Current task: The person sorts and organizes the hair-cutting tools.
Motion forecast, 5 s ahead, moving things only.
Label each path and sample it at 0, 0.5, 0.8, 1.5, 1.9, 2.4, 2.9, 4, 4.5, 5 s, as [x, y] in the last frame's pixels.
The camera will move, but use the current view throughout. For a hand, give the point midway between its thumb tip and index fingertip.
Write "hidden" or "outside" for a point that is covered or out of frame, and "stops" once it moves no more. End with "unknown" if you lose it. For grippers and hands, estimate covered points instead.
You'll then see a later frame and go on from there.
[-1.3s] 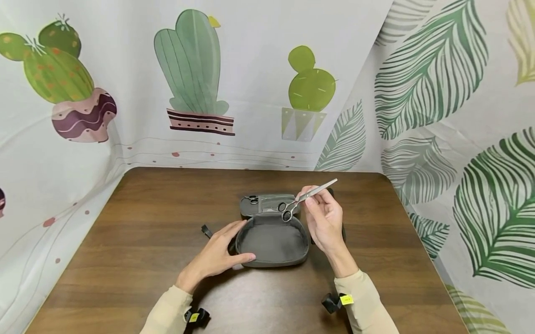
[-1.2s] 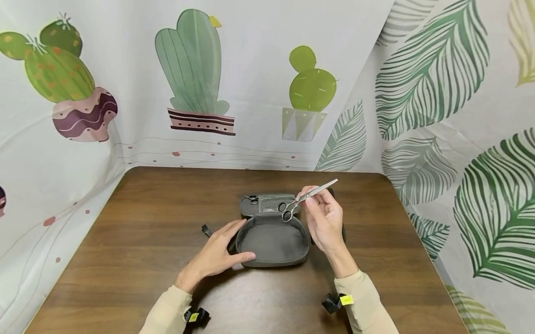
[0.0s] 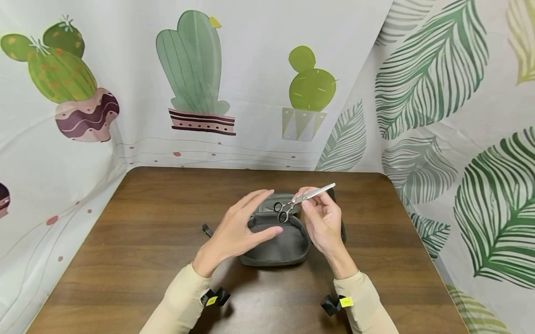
silver hair scissors: [301, 199] [299, 199] [299, 199] [297, 200] [295, 201] [288, 200] [275, 198] [251, 201] [241, 201] [239, 206]
left hand: [272, 210] [280, 212] [280, 213] [278, 213] [276, 213] [270, 213] [259, 211] [235, 214] [227, 213] [225, 214]
right hand: [296, 197] [293, 199] [293, 199] [291, 200] [290, 200] [290, 198] [288, 201] [286, 211] [290, 218] [290, 220]

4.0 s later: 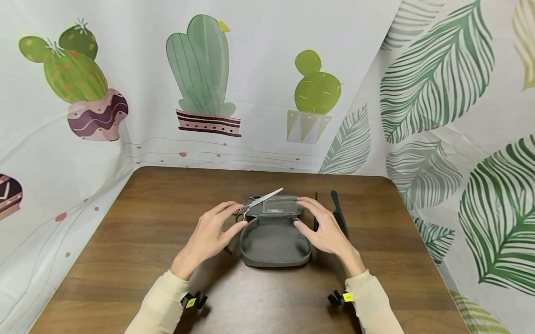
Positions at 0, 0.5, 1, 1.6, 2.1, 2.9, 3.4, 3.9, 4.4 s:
silver hair scissors: [256, 201] [245, 202] [243, 206] [237, 208] [234, 211] [233, 212] [233, 212] [236, 210] [244, 209]
left hand: [240, 214] [231, 213] [229, 215] [223, 215] [218, 218] [218, 215] [220, 216] [225, 212] [232, 211]
right hand: [290, 212] [294, 219] stops

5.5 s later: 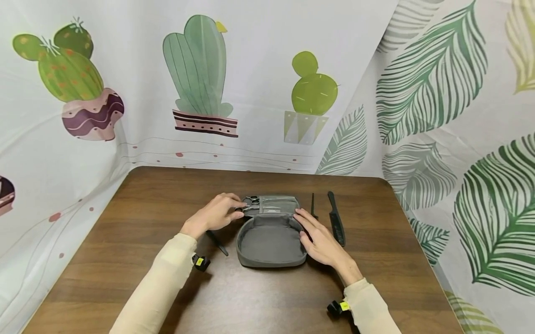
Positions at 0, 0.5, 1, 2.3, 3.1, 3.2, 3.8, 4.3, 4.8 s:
left hand: [239, 208] [244, 208] [248, 208] [254, 207] [255, 207] [255, 206] [255, 206] [255, 202] [249, 222]

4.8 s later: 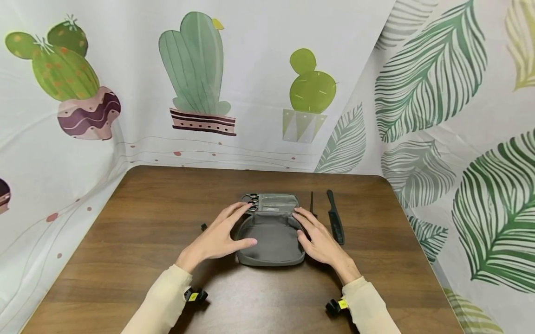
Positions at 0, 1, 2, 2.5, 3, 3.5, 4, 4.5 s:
left hand: [248, 221] [243, 238] unknown
right hand: [289, 221] [289, 221] [299, 211] [324, 210] [328, 217] [331, 220] stops

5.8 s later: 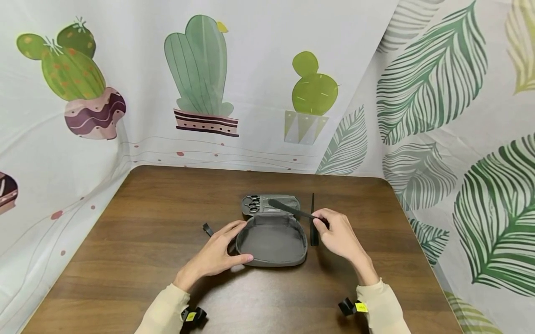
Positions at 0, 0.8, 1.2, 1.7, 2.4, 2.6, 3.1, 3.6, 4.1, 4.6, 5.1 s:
wide black handled comb: [298, 212] [284, 226] [283, 230] [282, 234] [280, 233] [277, 230] [274, 230] [272, 235] [272, 242] [273, 246] [274, 248]
left hand: [244, 237] [259, 225] [267, 231] [264, 232] [255, 230] [249, 229] [244, 234] [239, 236] [241, 242] stops
right hand: [307, 219] [296, 231] [292, 234] [291, 235] [295, 221] [303, 216] [301, 224] [296, 229] stops

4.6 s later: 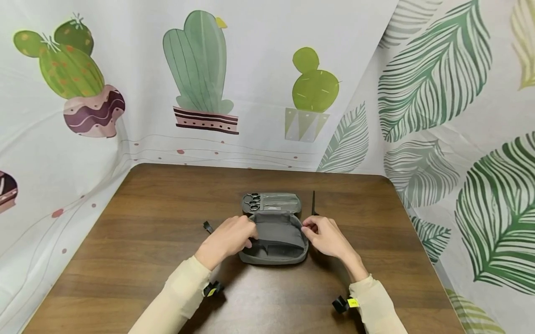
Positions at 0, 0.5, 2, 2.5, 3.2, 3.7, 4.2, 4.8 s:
left hand: [248, 242] [245, 241] [249, 246] [251, 248] [253, 241] [245, 234] [240, 235] [240, 234]
right hand: [296, 228] [296, 227] [297, 228] [297, 228] [295, 228] [295, 228] [299, 220] [309, 219]

